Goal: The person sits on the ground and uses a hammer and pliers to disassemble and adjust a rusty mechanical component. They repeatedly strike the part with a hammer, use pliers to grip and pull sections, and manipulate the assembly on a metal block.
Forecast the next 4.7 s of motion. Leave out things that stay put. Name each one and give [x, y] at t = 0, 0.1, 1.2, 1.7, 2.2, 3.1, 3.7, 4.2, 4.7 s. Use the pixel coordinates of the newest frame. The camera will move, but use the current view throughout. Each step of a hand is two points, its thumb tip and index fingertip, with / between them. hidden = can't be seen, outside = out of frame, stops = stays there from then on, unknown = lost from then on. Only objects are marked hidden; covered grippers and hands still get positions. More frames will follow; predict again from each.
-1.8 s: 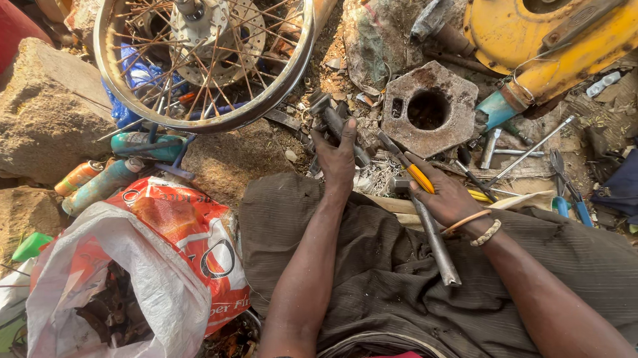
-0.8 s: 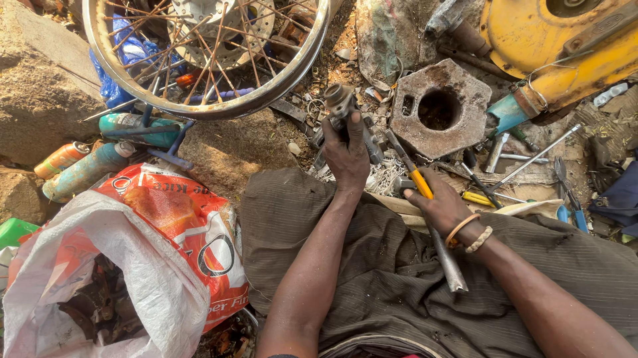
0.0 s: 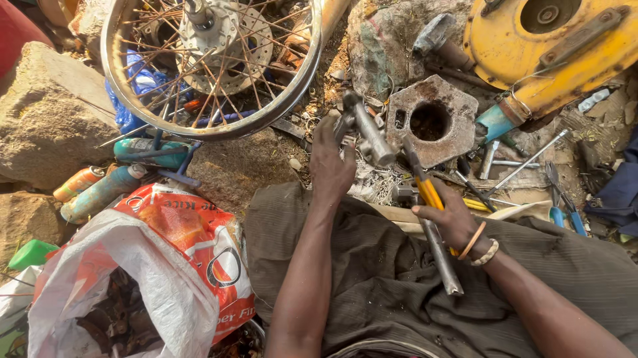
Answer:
grey metal cylinder component: [367, 127] [382, 115] [415, 146] [354, 125] [419, 159] [392, 162] [344, 136] [404, 162] [399, 154]
yellow-handled pliers: [423, 181] [432, 176] [449, 145] [417, 182] [436, 150] [425, 156] [406, 186] [434, 147] [427, 153]
left hand: [355, 142]/[333, 115] [377, 141]/[354, 98] [443, 229]/[411, 164] [363, 82]/[356, 80] [423, 191]/[386, 147] [378, 171]/[407, 175] [300, 74]/[320, 77] [381, 189]/[410, 191] [385, 161]/[385, 145]
right hand: [417, 211]/[421, 188] [427, 207]/[419, 185] [440, 181]/[447, 154] [423, 213]/[426, 166] [439, 183]/[454, 145] [424, 193]/[434, 153] [416, 222]/[410, 180] [439, 181]/[451, 145] [429, 194]/[421, 158]

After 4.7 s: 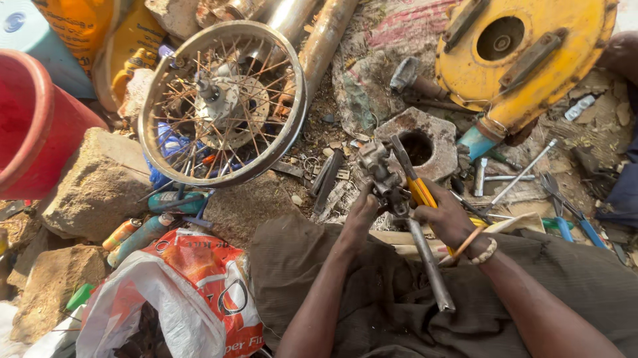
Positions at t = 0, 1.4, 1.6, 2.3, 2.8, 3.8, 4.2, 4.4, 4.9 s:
grey metal cylinder component: [385, 181] [380, 191] [383, 194] [389, 194] [391, 202] [376, 202] [366, 205] [370, 207] [362, 207]
yellow-handled pliers: [413, 177] [451, 170] [451, 170] [451, 170] [451, 170] [451, 170] [451, 170] [436, 172] [435, 165]
left hand: [369, 189]/[374, 175] [387, 206]/[376, 196] [388, 212]/[378, 205] [401, 218]/[385, 215] [402, 224]/[388, 220] [370, 207]/[371, 198] [363, 211]/[373, 200] [351, 207]/[375, 204] [357, 208]/[357, 199]
right hand: [414, 215]/[406, 183] [409, 165]/[403, 188] [407, 172]/[404, 190] [412, 183]/[407, 177] [414, 183]/[407, 182] [213, 295]/[212, 274] [424, 154]/[436, 139] [432, 199]/[447, 159] [433, 191]/[435, 185]

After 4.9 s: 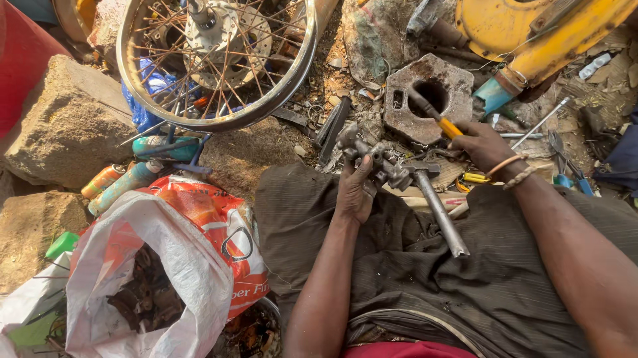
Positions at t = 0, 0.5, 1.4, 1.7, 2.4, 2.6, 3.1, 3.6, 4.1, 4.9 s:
grey metal cylinder component: [373, 157] [391, 147] [406, 141] [404, 140] [438, 154] [429, 161] [426, 141] [405, 136] [398, 140] [409, 142]
yellow-handled pliers: [442, 121] [447, 139] [442, 141] [452, 139] [468, 131] [466, 132] [462, 130] [446, 146] [448, 128] [438, 117]
left hand: [368, 157]/[367, 149] [387, 147]/[374, 137] [405, 153]/[403, 133] [411, 147]/[401, 133] [444, 189]/[402, 123] [408, 153]/[412, 145] [432, 166]/[419, 162] [408, 154]/[401, 148] [406, 158]/[390, 152] [420, 163]/[411, 157]
right hand: [444, 145]/[444, 140] [428, 161]/[428, 148] [444, 148]/[428, 152] [441, 148]/[436, 146] [450, 147]/[445, 134] [452, 144]/[447, 129] [460, 129]/[445, 125] [449, 138]/[442, 134] [447, 157]/[435, 125] [441, 148]/[465, 99]

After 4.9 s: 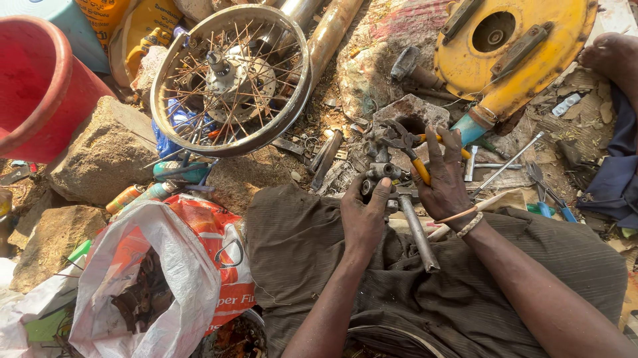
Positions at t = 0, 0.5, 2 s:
left hand: [387, 181]/[384, 178] [396, 184]/[394, 181] [412, 200]/[371, 166]

